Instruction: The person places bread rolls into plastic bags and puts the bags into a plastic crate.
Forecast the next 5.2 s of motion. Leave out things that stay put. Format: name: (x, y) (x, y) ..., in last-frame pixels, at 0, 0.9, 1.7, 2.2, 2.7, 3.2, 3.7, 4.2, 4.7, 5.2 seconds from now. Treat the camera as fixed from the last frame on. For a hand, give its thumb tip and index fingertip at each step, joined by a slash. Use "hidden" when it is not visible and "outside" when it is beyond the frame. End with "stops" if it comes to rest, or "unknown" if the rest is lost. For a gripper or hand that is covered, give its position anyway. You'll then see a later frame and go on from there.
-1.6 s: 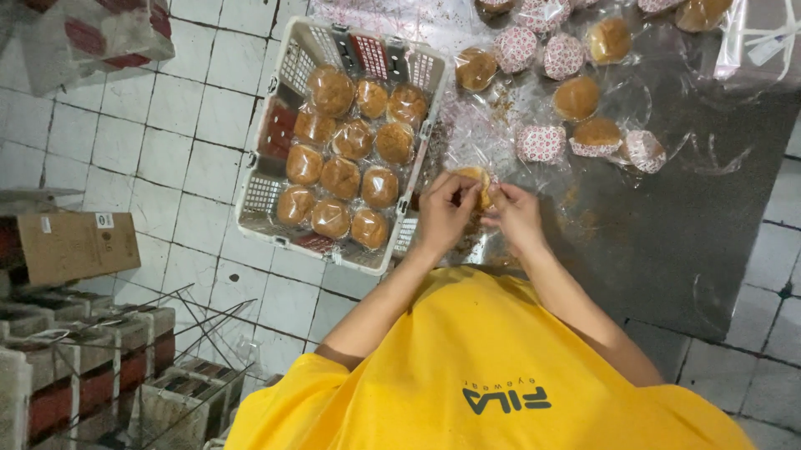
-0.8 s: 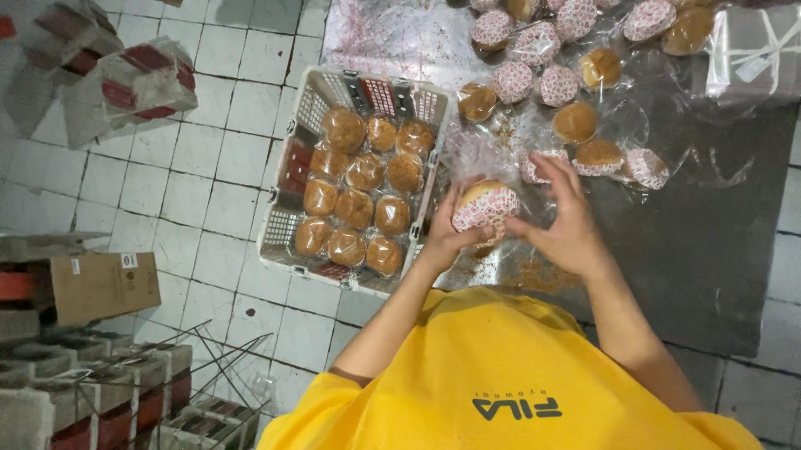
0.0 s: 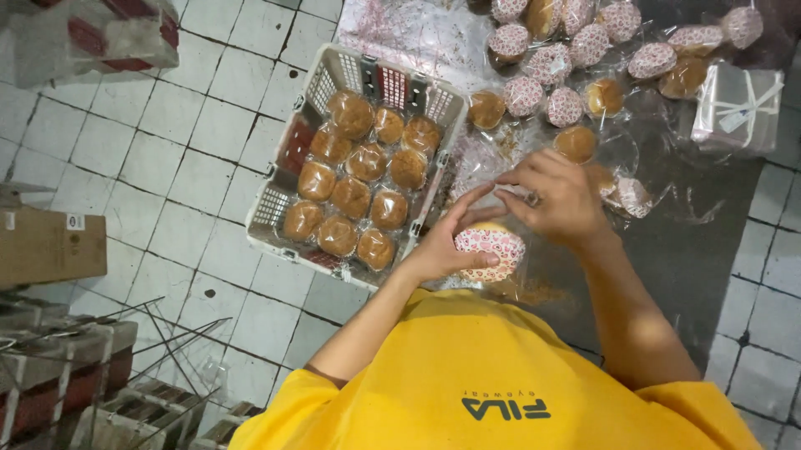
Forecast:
bagged bread roll: (489, 252) (456, 220) (461, 259) (454, 249) (449, 253) (468, 175) (378, 112) stops
bagged bread roll: hidden hidden hidden hidden hidden hidden (501, 125) (507, 112) (520, 161) (499, 210)
left hand: (497, 266)/(487, 182) (472, 233)/(454, 191) (448, 205)/(441, 206) (416, 190)/(418, 198) (420, 180)/(409, 187) (440, 183)/(433, 176) (351, 129)/(352, 96) (370, 141)/(377, 91) (532, 201)/(501, 133) (469, 212)/(476, 200)
right hand: (503, 189)/(504, 181) (507, 263)/(523, 222) (475, 237)/(465, 232) (507, 182)/(508, 192) (501, 179)/(508, 186) (494, 190)/(492, 189) (367, 124)/(390, 93) (465, 111)/(473, 90) (548, 141)/(530, 152) (531, 216)/(527, 180)

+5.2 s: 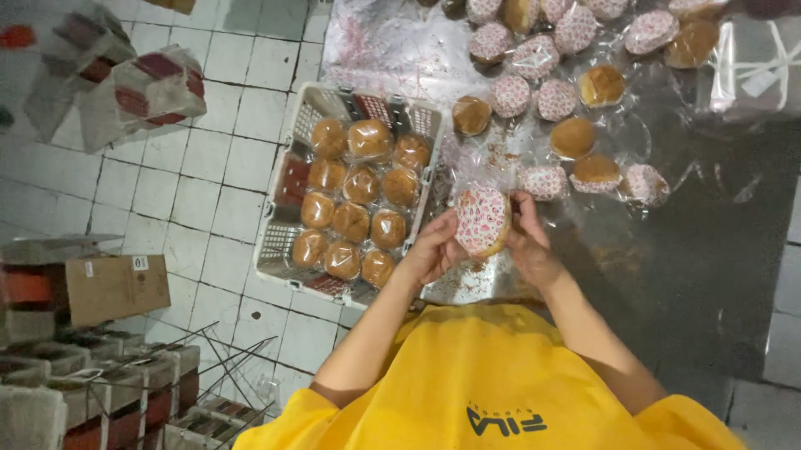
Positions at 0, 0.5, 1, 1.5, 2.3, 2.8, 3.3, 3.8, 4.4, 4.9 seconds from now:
bagged bread roll: (482, 221) (389, 130) (407, 134) stops
bagged bread roll: (471, 115) (471, 115) (468, 95) (487, 203) (480, 231) (471, 263) (455, 261) (518, 216) (393, 242) (352, 216)
left hand: (456, 224)/(465, 211) (373, 158)/(376, 138) (400, 167)/(399, 128) (467, 203)/(489, 157) (473, 248)/(480, 199) (451, 280)/(437, 204) (436, 262)/(444, 237) (493, 230)/(460, 180) (339, 194)/(346, 194) (322, 219)/(321, 219)
right hand: (501, 229)/(500, 190) (378, 146)/(390, 112) (437, 91)/(434, 71) (482, 184)/(485, 170) (516, 225)/(510, 218) (461, 205)/(465, 206) (566, 220)/(570, 210) (512, 235)/(512, 202) (399, 179)/(407, 183) (352, 204)/(358, 206)

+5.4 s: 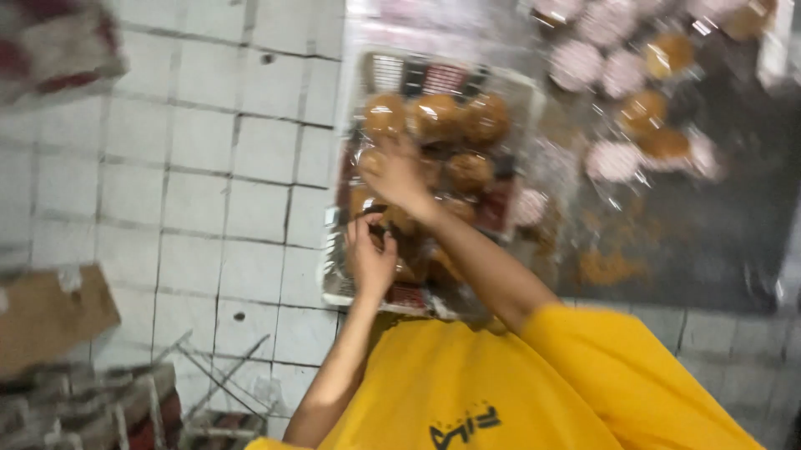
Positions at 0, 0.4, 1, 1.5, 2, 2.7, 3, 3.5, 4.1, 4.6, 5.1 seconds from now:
bagged bread roll: (528, 206) (528, 206) (540, 208) (551, 209) (473, 174) (441, 179) stops
bagged bread roll: (613, 162) (613, 162) (499, 212) (472, 222) (418, 241) (478, 253) (527, 207) (531, 220) (548, 259) (575, 266) (556, 236)
left hand: (387, 236)/(376, 214) (400, 197)/(401, 152) (593, 221)/(554, 170) (510, 214)/(502, 208) (427, 248)/(439, 247) (493, 240)/(528, 254) (563, 221)/(581, 210) (646, 280)/(605, 214) (637, 323)/(622, 218) (683, 336)/(673, 236) (666, 296)/(643, 224)
right hand: (358, 176)/(375, 151) (495, 130)/(494, 105) (629, 180)/(580, 166) (549, 226)/(548, 193) (484, 171)/(467, 160) (577, 316)/(537, 233) (642, 248)/(629, 217) (707, 227)/(711, 224) (643, 202)/(656, 197) (679, 236)/(684, 237) (796, 241)/(793, 239)

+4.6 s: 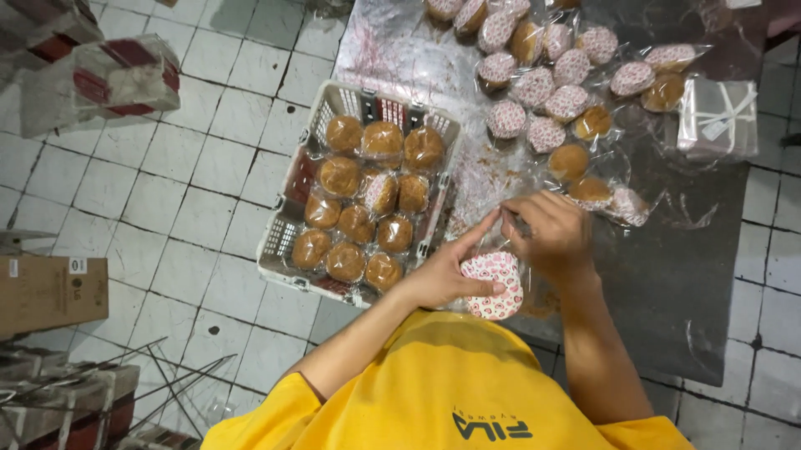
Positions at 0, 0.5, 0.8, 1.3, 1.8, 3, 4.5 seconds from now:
bagged bread roll: (379, 194) (379, 194) (379, 194) (379, 194) (379, 194) (373, 175) (361, 173)
bagged bread roll: (492, 285) (504, 261) (523, 233) (487, 267) (393, 249) (399, 176) (446, 174)
bagged bread roll: (589, 193) (589, 193) (589, 193) (589, 193) (589, 193) (589, 193) (534, 238)
left hand: (500, 297)/(497, 212) (497, 266)/(492, 212) (528, 260)/(504, 202) (454, 210)/(457, 211) (359, 211)/(361, 213) (369, 183)/(365, 152) (578, 220)/(539, 207)
right hand: (500, 211)/(503, 212) (621, 240)/(621, 240) (508, 281)/(528, 230) (509, 266)/(497, 233) (424, 204)/(452, 210) (387, 190)/(400, 163) (584, 216)/(574, 203)

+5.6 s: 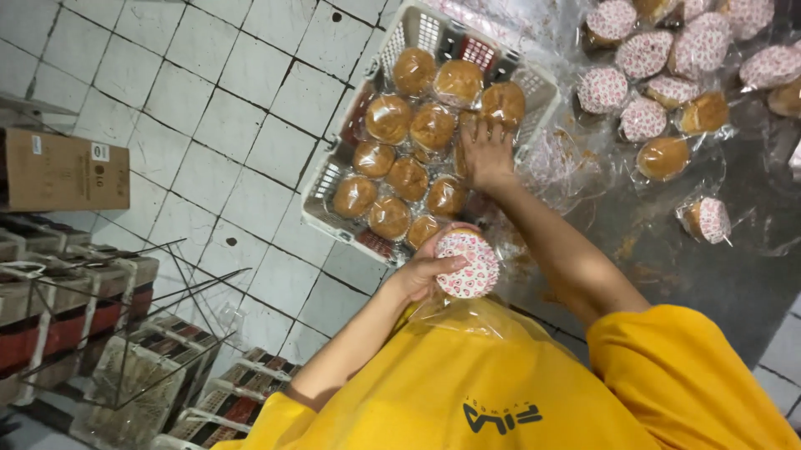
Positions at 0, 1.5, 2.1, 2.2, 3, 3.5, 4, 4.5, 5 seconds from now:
bagged bread roll: (466, 262) (494, 247) (557, 275) (559, 275) (649, 251) (624, 272) (565, 249) (445, 185) (374, 173)
bagged bread roll: (707, 220) (707, 220) (707, 220) (707, 220) (707, 220) (707, 220) (707, 220) (698, 201) (483, 171)
left hand: (467, 263)/(475, 223) (499, 273)/(497, 217) (589, 292)/(599, 225) (592, 293)/(603, 227) (727, 296)/(703, 207) (683, 224)/(684, 235) (601, 235)/(586, 244) (468, 213)/(482, 169) (426, 167)/(421, 152)
right hand: (464, 185)/(468, 125) (505, 222)/(509, 215) (594, 226)/(609, 230) (600, 230)/(615, 230) (662, 281)/(669, 252) (719, 258)/(727, 267) (610, 265)/(607, 261) (700, 196)/(716, 188) (484, 209)/(487, 157)

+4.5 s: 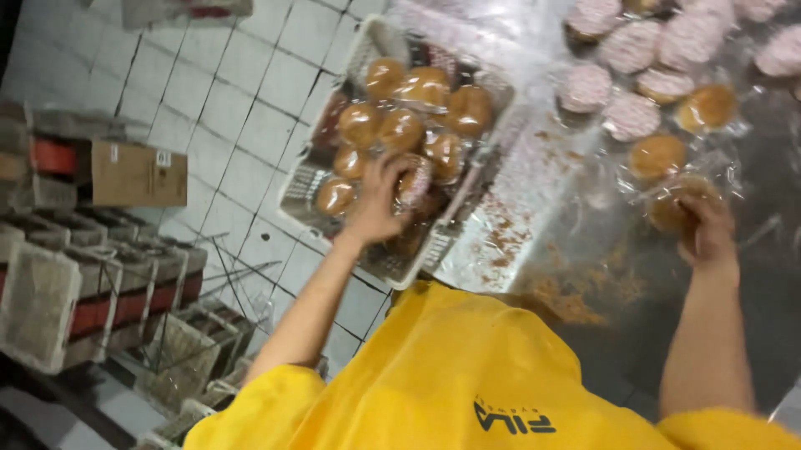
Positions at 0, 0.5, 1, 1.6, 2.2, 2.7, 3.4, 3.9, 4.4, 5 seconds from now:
bagged bread roll: (411, 183) (344, 170) (344, 168) (344, 168) (344, 168) (344, 168) (344, 168) (344, 168) hidden hidden
bagged bread roll: (682, 204) (402, 168) (376, 184) (365, 207) (417, 243) (442, 253) (437, 219) (377, 234) (340, 185) (349, 123)
left hand: (407, 208)/(415, 166) (349, 164)/(364, 151) (358, 191)/(357, 133) (316, 179)/(363, 164) (410, 242)/(426, 185) (432, 265)/(442, 177) (423, 239)/(417, 186) (352, 172)/(366, 172) (302, 129)/(313, 131) (304, 132)/(300, 133)
right hand: (679, 198)/(700, 190) (391, 203)/(406, 155) (387, 211)/(406, 172) (386, 184)/(393, 185) (462, 180)/(469, 180) (486, 173)/(483, 176) (462, 255)/(473, 206) (385, 231)/(390, 188) (371, 153)/(399, 160) (348, 142)/(373, 146)

